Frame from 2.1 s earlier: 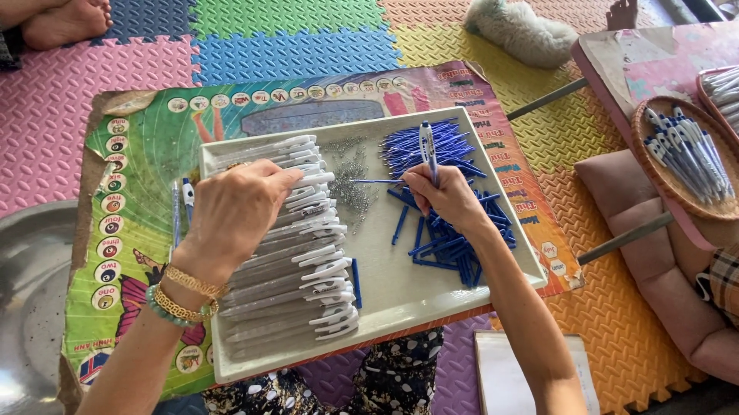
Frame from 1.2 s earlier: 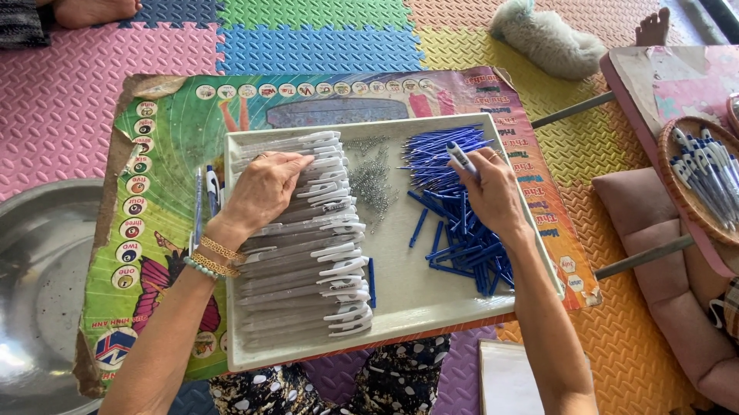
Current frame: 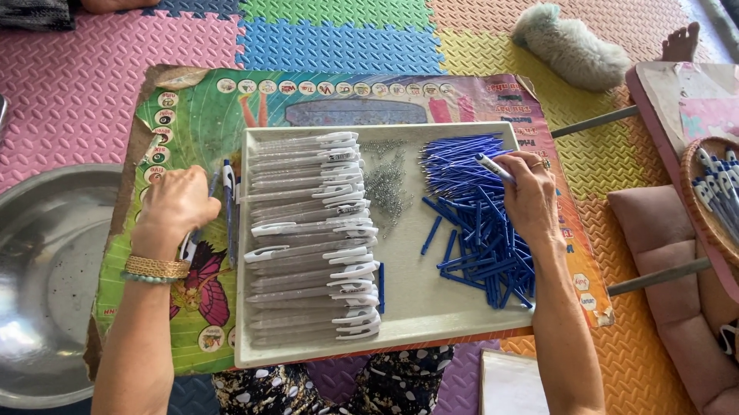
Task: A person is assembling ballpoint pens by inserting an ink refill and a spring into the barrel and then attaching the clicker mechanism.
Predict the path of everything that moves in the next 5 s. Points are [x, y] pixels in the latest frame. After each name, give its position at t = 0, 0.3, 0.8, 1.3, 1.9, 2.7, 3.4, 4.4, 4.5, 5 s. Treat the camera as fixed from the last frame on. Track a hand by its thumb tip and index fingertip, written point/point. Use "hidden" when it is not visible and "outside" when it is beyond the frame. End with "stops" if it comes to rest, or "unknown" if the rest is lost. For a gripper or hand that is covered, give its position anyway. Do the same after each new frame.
white and blue click pen: [498, 169] [494, 171] [464, 129] [432, 139] [437, 186] [432, 191] [428, 214] [394, 266] [426, 265] [411, 195]
clear pen with white clip: [201, 213] [190, 184] [252, 162] [335, 223] [310, 216] [309, 221] [304, 220] [323, 225] [332, 223] [371, 262]
left hand: [197, 205]/[200, 201] [192, 164]/[185, 149] [281, 164]/[254, 156] [346, 220]/[346, 185] [338, 223]/[348, 187] [347, 226]/[350, 191] [338, 220]/[348, 194] [345, 221]/[351, 197] [338, 227]/[347, 201] [328, 268]/[350, 221]
right hand: [507, 173]/[498, 157] [505, 175]/[496, 157] [425, 146]/[402, 140] [400, 156]/[388, 162] [373, 186]/[374, 196] [355, 204]/[364, 197] [351, 204]/[358, 202] [337, 228]/[345, 222] [362, 215]/[359, 226] [372, 197]/[373, 211]

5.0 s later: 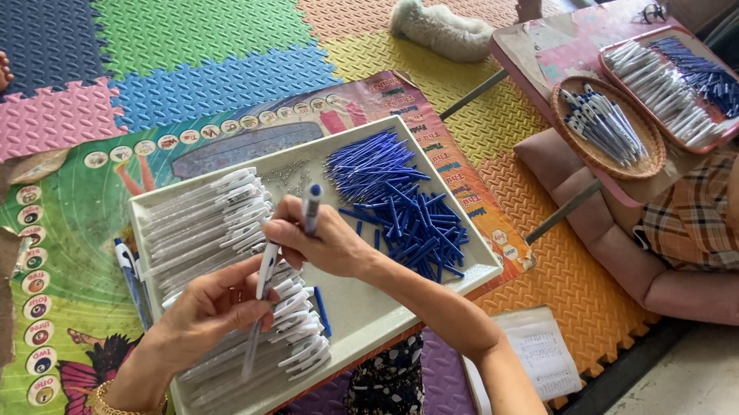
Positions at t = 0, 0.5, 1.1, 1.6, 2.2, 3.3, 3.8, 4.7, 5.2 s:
white and blue click pen: [311, 213] [394, 178] [407, 195] [318, 186] [324, 185] [341, 177] [375, 141] [345, 232] [374, 185]
clear pen with white clip: [260, 300] [255, 324] [249, 320] [262, 230] [222, 221] [246, 195] [323, 237] [243, 198] [215, 220]
left hand: [259, 309]/[269, 255] [266, 324]/[283, 257] [264, 314]/[288, 255] [259, 240]/[275, 237] [262, 234]/[274, 217] [264, 190]/[259, 157] [342, 247]/[339, 252] [245, 184]/[254, 181] [208, 204]/[218, 196]
right hand: [269, 229]/[280, 240] [385, 181]/[390, 191] [397, 198]/[396, 197] [295, 196]/[286, 222] [299, 202]/[293, 226] [316, 198]/[312, 215] [347, 148]/[328, 162] [330, 256]/[326, 261] [392, 179]/[379, 177]

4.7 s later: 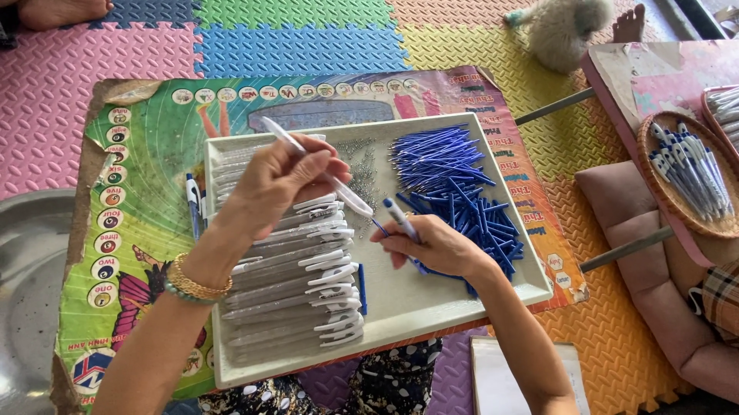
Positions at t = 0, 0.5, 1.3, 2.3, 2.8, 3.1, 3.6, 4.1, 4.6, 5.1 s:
white and blue click pen: [403, 222] [435, 182] [431, 159] [385, 210] [380, 197] [390, 192] [415, 177] [402, 185] [396, 189] [389, 232]
clear pen with white clip: [318, 166] [284, 181] [375, 225] [279, 213] [277, 220] hidden hidden hidden hidden hidden
clear pen with white clip: [195, 212] [195, 212] [195, 212] [195, 212] [195, 212] [195, 212] [182, 210] [272, 228] [293, 229] [292, 233]
left hand: [324, 153]/[331, 152] [282, 165]/[291, 159] [394, 237]/[398, 234] [252, 203]/[253, 177] [274, 217]/[276, 210] [201, 200]/[193, 179] [187, 224]/[184, 209] [289, 211]/[301, 183] [313, 227]/[318, 197] [319, 225]/[319, 198]
right hand: [384, 243]/[378, 247] [456, 180]/[443, 175] [417, 160]/[405, 144] [392, 221]/[396, 216] [387, 206]/[383, 203] [390, 201]/[386, 198] [402, 195]/[406, 207] [336, 200]/[346, 191] [326, 206]/[336, 196] [319, 217]/[330, 217]

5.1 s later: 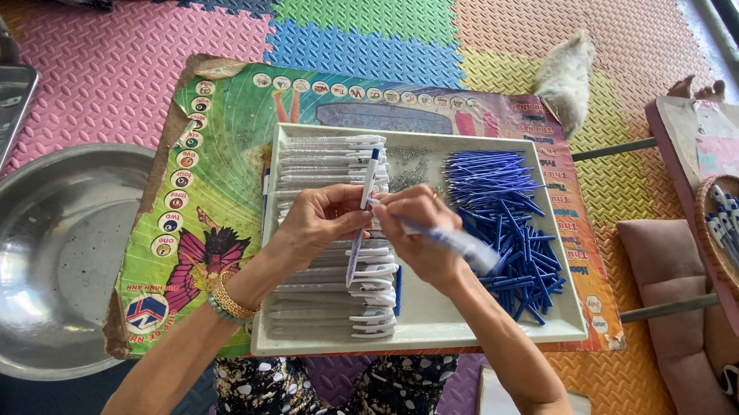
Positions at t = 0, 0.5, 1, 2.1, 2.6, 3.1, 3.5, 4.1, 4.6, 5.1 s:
white and blue click pen: [441, 236] [450, 163] [442, 162] [449, 170] [459, 179] [502, 188] [520, 188] [519, 170] [394, 282] [442, 266]
clear pen with white clip: [361, 217] [381, 243] [385, 255] [423, 210] [450, 202] [457, 196] [402, 174] hidden hidden hidden
blue plastic clicker tube: [398, 290] [398, 290] [398, 290] [398, 290] [398, 290] [398, 290] [398, 290] [398, 290] [401, 297] [457, 283]
thin blue ink refill: hidden hidden hidden hidden [436, 207] [453, 210] [477, 202] hidden hidden hidden
left hand: [375, 218]/[377, 193] [376, 241]/[390, 218] [377, 257]/[396, 230] [389, 209]/[403, 210] [382, 202]/[393, 208] [345, 198]/[367, 201] [337, 173]/[350, 165] [353, 167]/[357, 151] [265, 147]/[270, 128] [281, 191]/[273, 152]
right hand: [376, 210]/[387, 212] [408, 186]/[393, 182] [415, 188]/[412, 204] [434, 188]/[414, 200] [440, 193]/[440, 207] [487, 200]/[484, 213] [502, 197]/[501, 199] [512, 184]/[512, 181] [410, 290]/[402, 282] [457, 276]/[451, 268]

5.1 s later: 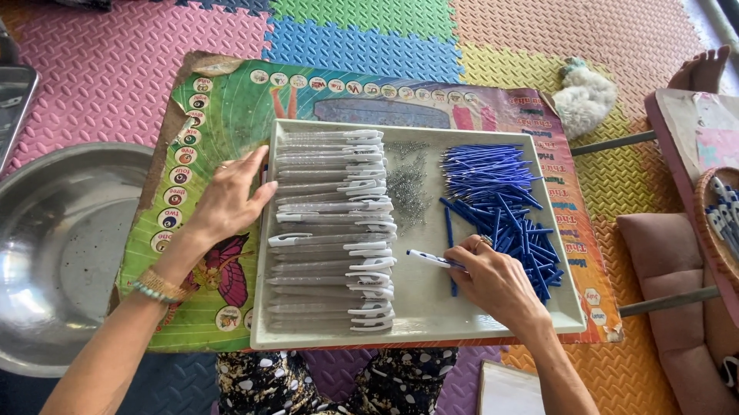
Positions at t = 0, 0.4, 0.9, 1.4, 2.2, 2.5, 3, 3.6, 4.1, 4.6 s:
white and blue click pen: [439, 261] [442, 260] [478, 234] [493, 165] [476, 170] [477, 171] [359, 267] [472, 181] [453, 187] [441, 188]
clear pen with white clip: hidden hidden [258, 245] [248, 287] [215, 337] [208, 341] [292, 238] [357, 202] [352, 212] [352, 215]
left hand: [277, 187]/[269, 148] [264, 202]/[270, 173] [262, 272]/[259, 209] [245, 303]/[249, 242] [178, 330]/[183, 300] [158, 343]/[164, 317] [275, 232]/[277, 215] [357, 192]/[366, 171] [355, 203]/[365, 183] [358, 208]/[367, 191]
right hand: [454, 271]/[449, 262] [455, 268]/[448, 257] [473, 236]/[473, 226] [469, 155]/[447, 174] [453, 164]/[437, 180] [452, 166]/[436, 182] [341, 282]/[326, 264] [474, 159]/[411, 188] [398, 198]/[403, 193] [392, 197]/[394, 197]

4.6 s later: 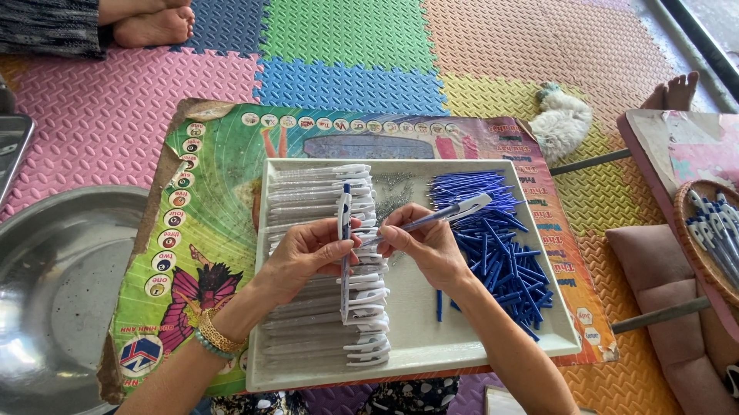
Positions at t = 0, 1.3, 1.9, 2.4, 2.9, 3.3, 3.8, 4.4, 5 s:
white and blue click pen: [430, 219] [435, 235] [427, 286] [416, 201] [519, 167] [540, 233] [469, 216] [489, 187] [513, 173]
clear pen with white clip: [345, 251] [352, 261] [348, 266] [352, 298] [353, 326] [352, 336] [351, 336] [346, 224] [344, 214]
thin blue ink refill: hidden hidden hidden hidden [414, 249] [428, 258] [419, 263] [438, 215] [454, 202]
blue plastic clicker tube: hidden hidden hidden hidden [460, 212] [516, 258] hidden hidden hidden
left hand: [351, 243]/[359, 224] [362, 265]/[367, 231] [364, 262]/[368, 235] [363, 299]/[380, 248] [366, 323]/[392, 257] [368, 329]/[402, 275] [368, 325]/[402, 274] [354, 229]/[369, 227] [351, 218]/[365, 218]
right hand: [383, 230]/[385, 230] [371, 240]/[383, 236] [366, 259]/[372, 263] [388, 232]/[375, 234] [494, 182]/[488, 188] [522, 253]/[519, 259] [441, 237]/[426, 242] [471, 186]/[457, 198] [490, 179]/[475, 190]

